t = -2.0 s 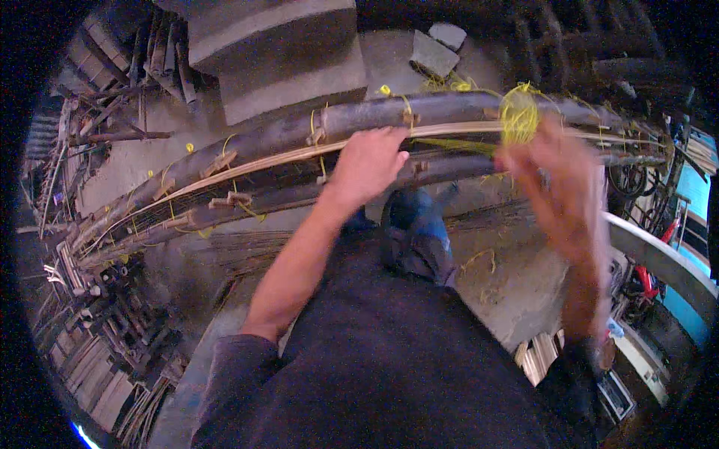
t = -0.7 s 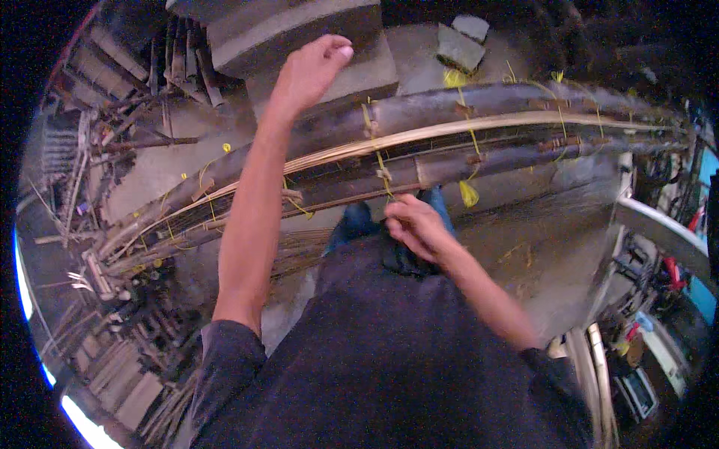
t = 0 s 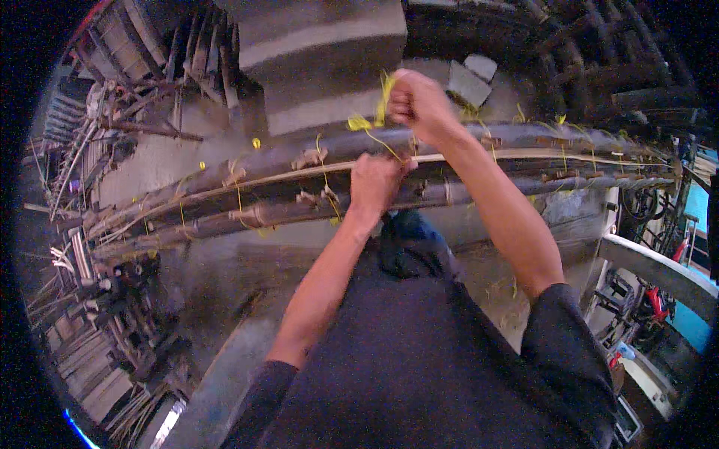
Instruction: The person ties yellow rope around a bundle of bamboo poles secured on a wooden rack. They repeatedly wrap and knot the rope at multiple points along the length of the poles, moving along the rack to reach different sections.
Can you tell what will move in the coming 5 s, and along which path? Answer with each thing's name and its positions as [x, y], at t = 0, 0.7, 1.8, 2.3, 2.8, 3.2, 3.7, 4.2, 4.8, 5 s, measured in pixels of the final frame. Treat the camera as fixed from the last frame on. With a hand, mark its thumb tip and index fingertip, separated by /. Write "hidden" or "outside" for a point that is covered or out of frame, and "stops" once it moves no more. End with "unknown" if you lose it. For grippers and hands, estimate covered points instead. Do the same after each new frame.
yellow rope bundle: [359, 122] [399, 84] [399, 84] hidden hidden hidden hidden hidden hidden hidden
yellow rope bundle: [385, 95] hidden [410, 213] hidden hidden hidden hidden hidden hidden hidden
yellow rope bundle: hidden hidden [326, 91] hidden hidden hidden [324, 127] [324, 127] [324, 127] hidden
yellow rope bundle: hidden hidden [283, 226] [320, 226] [354, 226] [354, 226] [354, 226] [354, 226] hidden hidden
yellow rope bundle: hidden hidden hidden hidden [275, 229] [184, 181] [165, 224] [206, 130] [152, 205] [165, 230]
yellow rope bundle: hidden hidden hidden hidden [234, 151] [223, 196] [215, 251] [250, 266] [272, 233] [272, 233]
left hand: [409, 166]/[401, 166] [355, 69]/[348, 77] [331, 114]/[321, 138] [252, 95]/[256, 102] [163, 131]/[165, 127] [250, 190]/[244, 176] [242, 188]/[242, 187] [240, 107]/[245, 124] [182, 159]/[194, 145] [176, 214]/[181, 181]
right hand: [391, 95]/[399, 113] [394, 289]/[379, 252] [313, 247]/[320, 248] [344, 169]/[334, 157] [282, 269]/[293, 254] [181, 207]/[182, 202] [200, 243]/[212, 246] [246, 261]/[250, 258] [215, 245]/[227, 236] [216, 250]/[225, 239]

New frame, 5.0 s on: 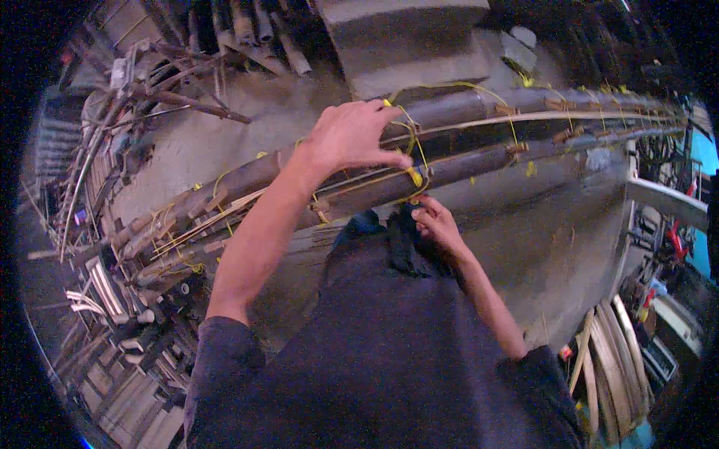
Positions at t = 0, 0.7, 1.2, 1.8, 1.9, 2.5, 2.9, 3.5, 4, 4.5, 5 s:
yellow rope bundle: [413, 174] [335, 104] hidden hidden hidden hidden hidden hidden hidden hidden hidden
yellow rope bundle: hidden hidden hidden [421, 97] [418, 95] [295, 52] hidden hidden hidden hidden hidden
yellow rope bundle: [388, 103] [388, 103] [385, 162] [381, 232] [355, 231] hidden hidden hidden hidden hidden hidden
yellow rope bundle: hidden hidden hidden hidden hidden hidden hidden hidden [243, 185] [316, 77] [263, 136]
yellow rope bundle: hidden hidden hidden hidden hidden hidden hidden [277, 240] [277, 240] [277, 240] [273, 197]
left hand: [408, 154]/[396, 110] [315, 83]/[319, 60] [412, 136]/[407, 125] [401, 142]/[392, 145] [415, 134]/[411, 141] [353, 65]/[355, 64] [257, 121]/[267, 112] [309, 173]/[303, 170] [310, 167]/[301, 169] [323, 95]/[320, 104] [225, 222]/[230, 212]
right hand: [410, 211]/[409, 199] [441, 221]/[438, 208] [405, 145]/[383, 135] [398, 209]/[402, 210] [374, 228]/[384, 224] [404, 150]/[398, 152] [417, 152]/[408, 133] [242, 228]/[242, 222] [312, 255]/[323, 250] [327, 250]/[314, 240] [225, 241]/[235, 240]

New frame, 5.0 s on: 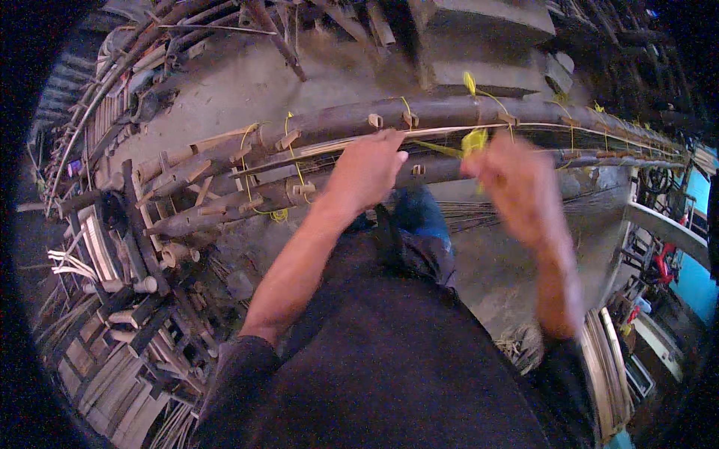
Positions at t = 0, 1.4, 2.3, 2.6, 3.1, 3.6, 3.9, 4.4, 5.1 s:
yellow rope bundle: [474, 144] [359, 70] [300, 17] [300, 17] hidden hidden hidden hidden hidden
yellow rope bundle: hidden hidden [252, 115] [302, 72] hidden hidden hidden [301, 103] hidden
yellow rope bundle: hidden hidden [285, 251] [281, 215] [296, 215] [311, 215] hidden hidden hidden
yellow rope bundle: hidden hidden hidden hidden [279, 259] [273, 93] [207, 101] [268, 63] [253, 109]
left hand: [407, 155]/[401, 146] [316, 53]/[310, 64] [296, 152]/[301, 157] [308, 65]/[302, 85] [259, 161]/[260, 155] [273, 156]/[269, 157] [266, 161]/[265, 161] [278, 78]/[262, 96] [228, 87]/[234, 79]
right hand: [468, 168]/[472, 171] [319, 219]/[319, 205] [290, 236]/[297, 233] [299, 238]/[309, 237] [269, 231]/[273, 229] [283, 93]/[295, 107] [218, 154]/[229, 159] [261, 252]/[269, 251] [302, 146]/[301, 140]

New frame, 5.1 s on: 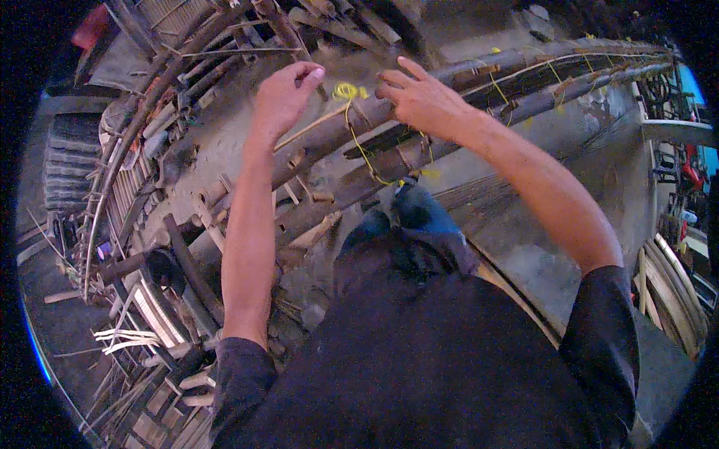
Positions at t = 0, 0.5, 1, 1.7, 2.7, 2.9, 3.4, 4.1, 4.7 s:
long thin bamboo strip: hidden hidden hidden [525, 191] [677, 144] [654, 102] [639, 72] [632, 50] [491, 45]
left hand: [322, 71]/[316, 70] [330, 88]/[333, 87] [545, 96]/[542, 96] [588, 95]/[584, 78] [626, 196]/[614, 199] [591, 150]/[581, 152] [550, 144]/[547, 127] [441, 121]/[442, 99] outside
right hand: [405, 115]/[400, 112] [434, 140]/[436, 122] [533, 213]/[534, 211] [526, 186]/[527, 191] unknown

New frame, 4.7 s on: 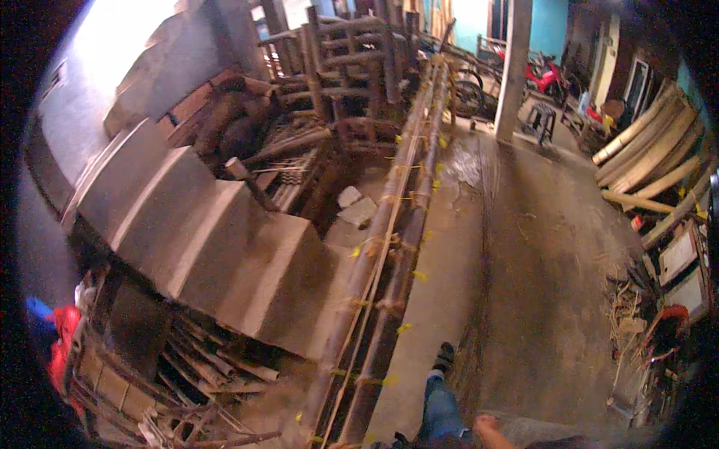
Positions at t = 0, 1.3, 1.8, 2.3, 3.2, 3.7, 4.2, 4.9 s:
long thin bamboo strip: [384, 253] [384, 253] [384, 253] [431, 83] [434, 63] [434, 64] [431, 71] [430, 75]
left hand: outside [478, 110]/[481, 110] [455, 75]/[455, 74] [435, 81]/[432, 80] [438, 62]/[439, 67] [434, 66]/[434, 72] stops
right hand: [478, 419]/[478, 421] [481, 200]/[482, 205] [492, 123]/[492, 125] [448, 68]/[445, 70] [442, 44]/[444, 47] [432, 52]/[434, 55] [452, 72]/[448, 76] [412, 64]/[413, 67]

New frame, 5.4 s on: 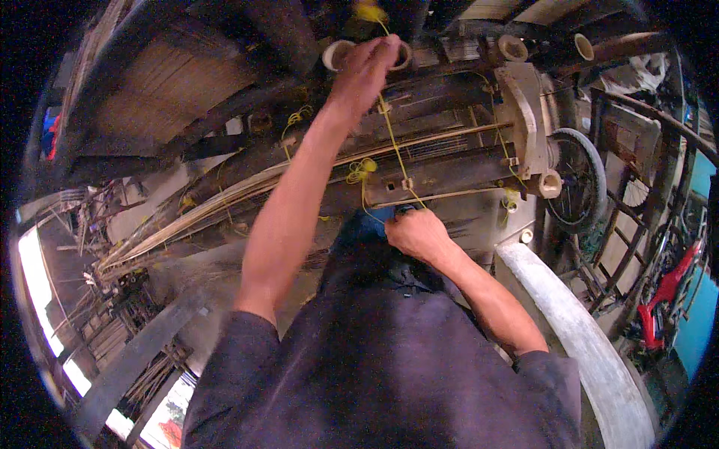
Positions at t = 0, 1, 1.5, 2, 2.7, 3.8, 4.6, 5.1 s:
yellow rope bundle: [368, 11] [379, 59] [379, 59] [379, 59] hidden hidden hidden hidden
yellow rope bundle: [362, 171] [412, 152] hidden hidden hidden hidden hidden hidden
yellow rope bundle: hidden [366, 95] [412, 106] hidden hidden hidden hidden hidden
yellow rope bundle: hidden hidden hidden hidden hidden hidden [279, 185] [310, 180]
left hand: [392, 53]/[395, 67] [487, 128]/[477, 126] [496, 48]/[493, 71] [364, 74]/[359, 74] [299, 120]/[296, 104] [311, 167]/[311, 163] [315, 175]/[310, 168] [311, 174]/[305, 166]
right hand: [387, 237]/[391, 229] [431, 43]/[418, 21] [454, 211]/[450, 204] [397, 235]/[397, 198] [331, 217]/[334, 200] [255, 116]/[255, 100] [252, 129]/[262, 162] [297, 145]/[279, 140]

